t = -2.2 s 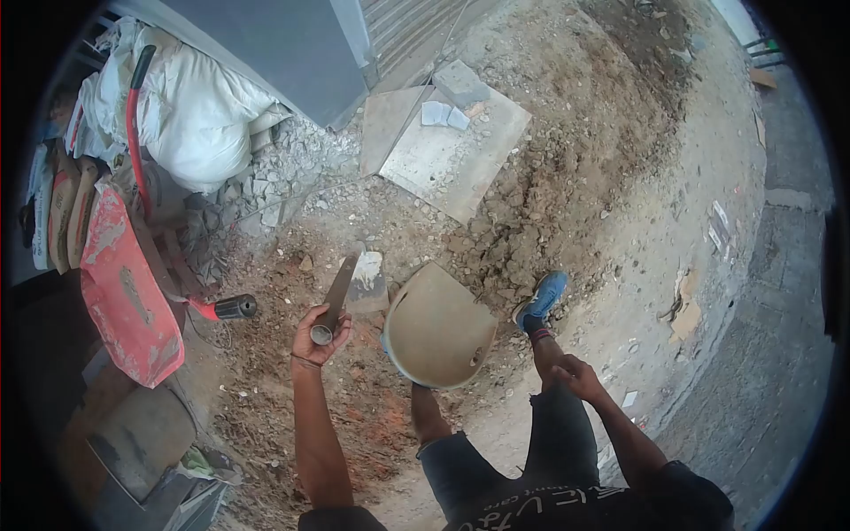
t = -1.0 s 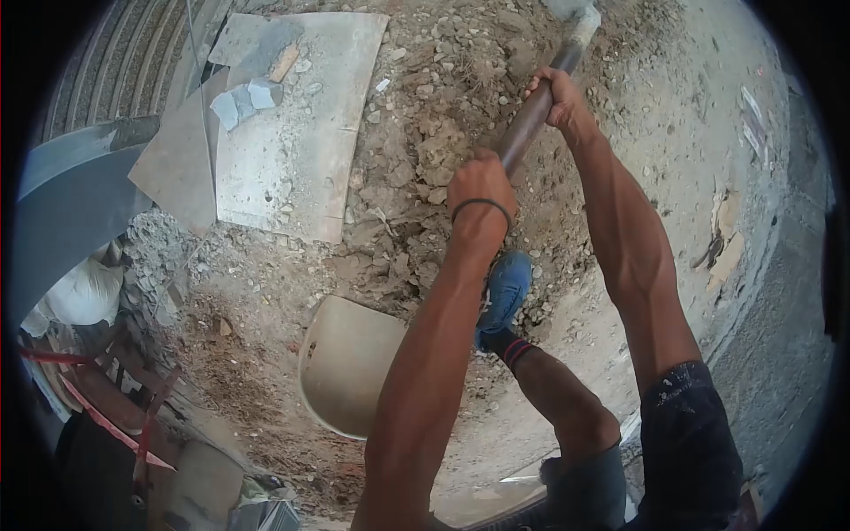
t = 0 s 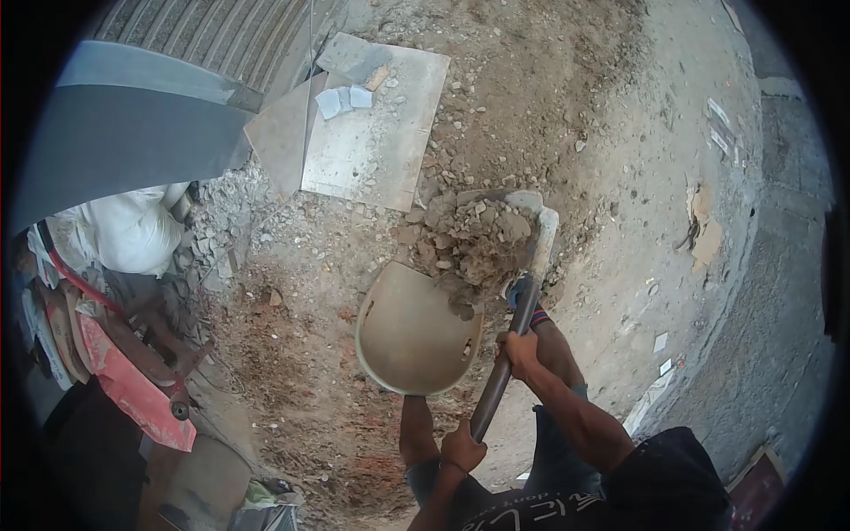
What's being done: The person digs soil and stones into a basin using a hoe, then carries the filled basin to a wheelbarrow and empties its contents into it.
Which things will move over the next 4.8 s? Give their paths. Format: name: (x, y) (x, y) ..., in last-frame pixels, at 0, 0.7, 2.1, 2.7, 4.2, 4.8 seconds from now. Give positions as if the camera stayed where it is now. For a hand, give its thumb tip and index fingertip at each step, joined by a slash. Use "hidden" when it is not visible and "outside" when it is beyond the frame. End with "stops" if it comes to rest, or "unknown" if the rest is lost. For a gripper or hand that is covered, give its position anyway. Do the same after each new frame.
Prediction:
long-handled hoe: (530, 295) (601, 115) (471, 374) (497, 154) (567, 215) (467, 370)
left hand: (479, 443)/(468, 430) (602, 250)/(597, 245) (467, 511)/(459, 495) (463, 264)/(452, 251) (563, 342)/(560, 337) (457, 498)/(455, 490)
right hand: (500, 337)/(507, 333) (587, 141)/(596, 139) (450, 427)/(465, 414) (481, 171)/(482, 174) (562, 237)/(574, 232) (454, 403)/(475, 390)

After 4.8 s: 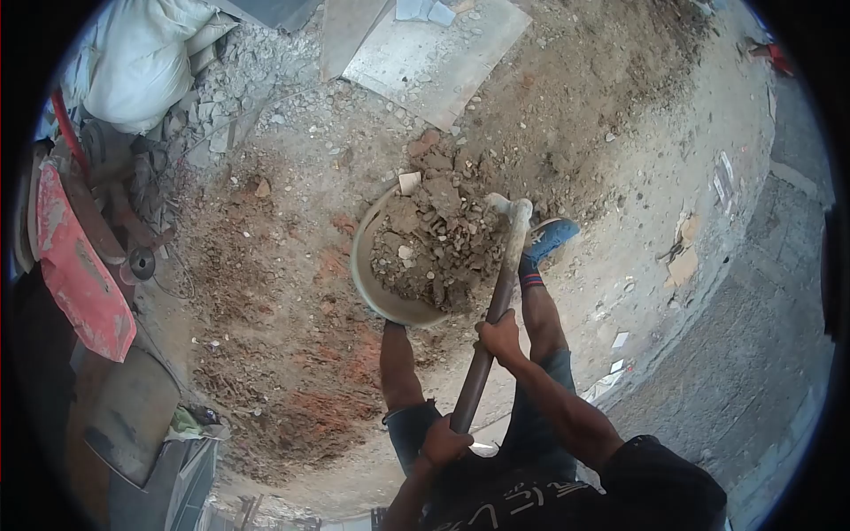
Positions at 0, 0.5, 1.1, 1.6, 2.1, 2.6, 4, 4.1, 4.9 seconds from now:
long-handled hoe: (503, 289) (557, 257) (492, 222) (454, 353) (485, 166) (397, 168) (547, 168) (520, 203) (493, 312)
left hand: (470, 437)/(463, 428) (497, 415)/(494, 395) (481, 369)/(472, 361) (472, 485)/(460, 464) (520, 343)/(503, 328) (493, 277)/(479, 276) (533, 289)/(526, 286) (512, 334)/(504, 330) (438, 466)/(437, 443)
right hand: (480, 324)/(500, 316) (523, 292)/(539, 276) (477, 253)/(484, 252) (442, 393)/(458, 383) (475, 224)/(483, 198) (404, 201)/(409, 192) (530, 186)/(532, 191) (507, 228)/(514, 228) (461, 354)/(477, 344)

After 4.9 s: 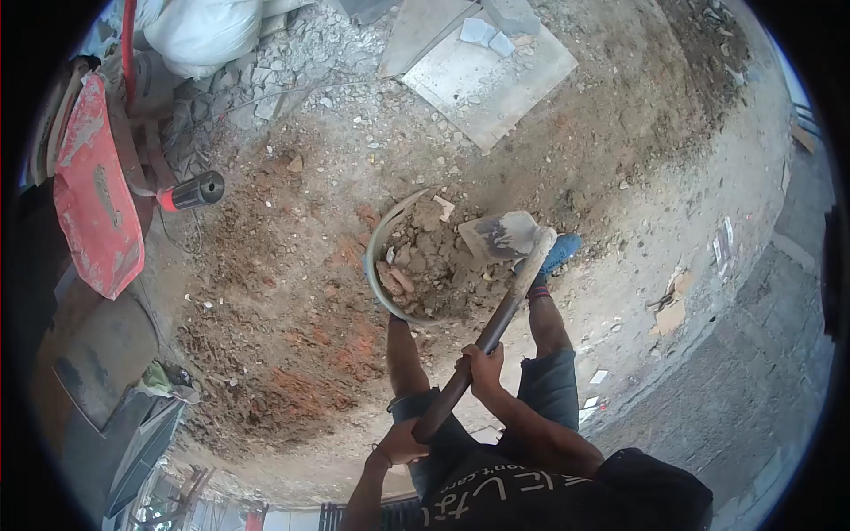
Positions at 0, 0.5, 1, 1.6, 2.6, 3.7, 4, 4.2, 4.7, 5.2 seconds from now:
long-handled hoe: (506, 311) (625, 207) (531, 258) (461, 341) (588, 232) (584, 230) (584, 230) (584, 230) hidden hidden
left hand: (428, 450)/(429, 428) (615, 295)/(606, 292) (537, 361)/(531, 360) (369, 467)/(367, 448) (417, 415)/(401, 414) (344, 349)/(340, 336) (345, 342)/(342, 329) (378, 313)/(376, 298) (397, 218)/(391, 205) (395, 235)/(390, 230)
right hand: (466, 348)/(482, 342) (616, 220)/(617, 224) (527, 274)/(538, 273) (415, 369)/(433, 365) (641, 253)/(625, 252) (507, 267)/(513, 274) (494, 282)/(509, 280) (456, 315)/(473, 300) (469, 296)/(468, 293) (470, 305)/(471, 301)

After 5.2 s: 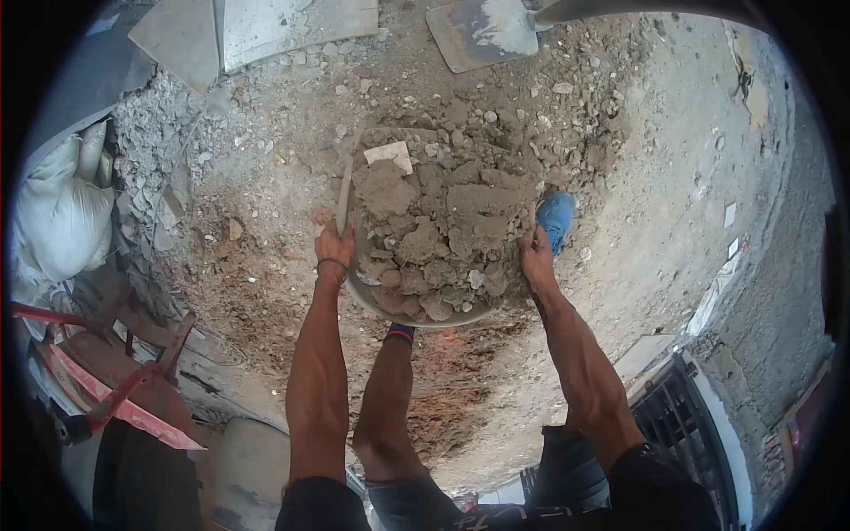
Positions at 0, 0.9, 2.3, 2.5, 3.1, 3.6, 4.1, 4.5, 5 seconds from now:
beige plastic scoop basin: (438, 226) hidden outside outside outside outside outside outside outside
left hand: (348, 224)/(343, 222) outside outside outside outside outside outside outside outside

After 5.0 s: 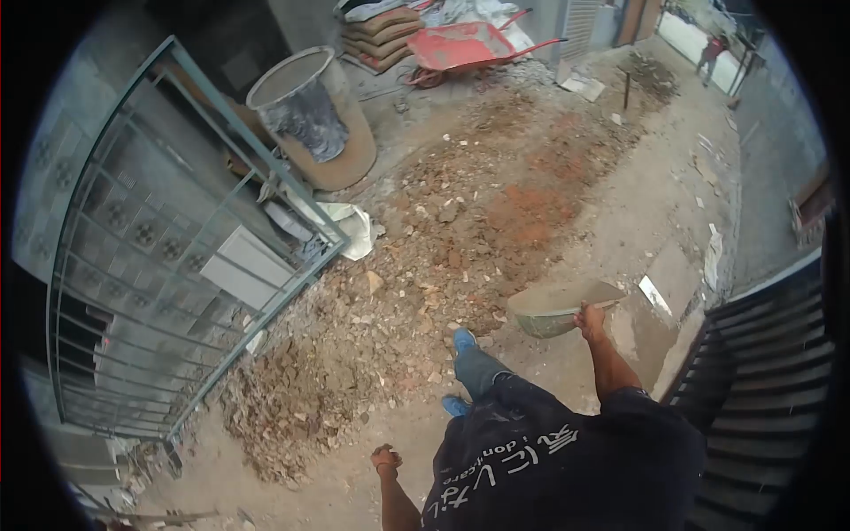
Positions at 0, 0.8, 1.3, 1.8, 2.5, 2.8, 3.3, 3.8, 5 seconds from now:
beige plastic scoop basin: (563, 308) (626, 391) (648, 331) (661, 268) (651, 128) (620, 75) (567, 83) (569, 96) (581, 122)
left hand: (388, 445)/(390, 444) (544, 298)/(543, 300) (558, 263)/(553, 267) (614, 148)/(611, 151) (602, 100)/(600, 104) (615, 71)/(617, 81) (577, 60)/(574, 62) (582, 73)/(578, 76) (615, 99)/(613, 99)
right hand: (583, 300)/(585, 303) (667, 379)/(667, 379) (682, 319)/(686, 319) (689, 238)/(691, 239) (658, 94)/(661, 95) (639, 51)/(642, 54) (628, 78)/(631, 88) (630, 57)/(631, 63) (618, 103)/(618, 106)

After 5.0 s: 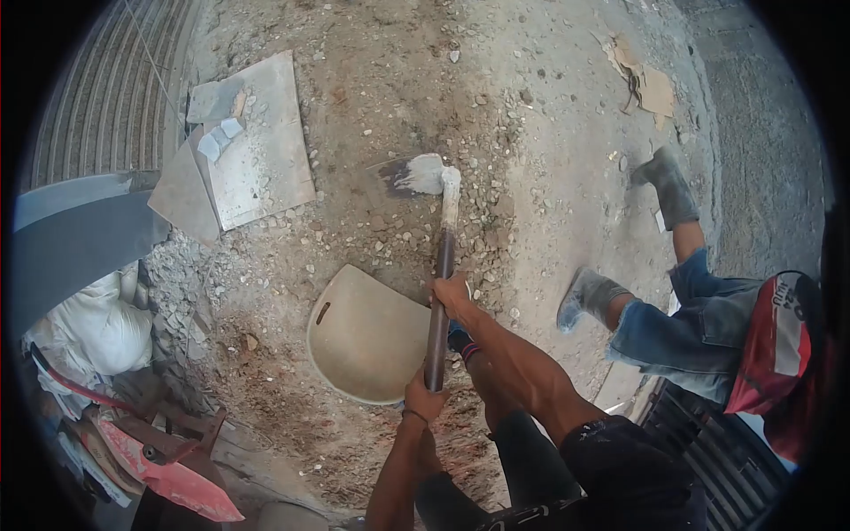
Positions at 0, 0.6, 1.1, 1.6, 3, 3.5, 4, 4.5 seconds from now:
long-handled hoe: (446, 252) (547, 157) (505, 248) (478, 87) (387, 224) (460, 248) (524, 185) (524, 152)
left hand: (444, 386)/(432, 373) (504, 266)/(495, 252) (480, 404)/(473, 389) (530, 219)/(524, 221) (472, 366)/(460, 364) (546, 357)/(539, 359) (409, 387)/(401, 387) (362, 390)/(360, 394)
right hand: (432, 283)/(435, 278) (526, 172)/(529, 176) (483, 290)/(497, 280) (473, 120)/(490, 101) (378, 293)/(377, 268) (461, 290)/(461, 272) (504, 253)/(512, 231) (488, 220)/(490, 188)

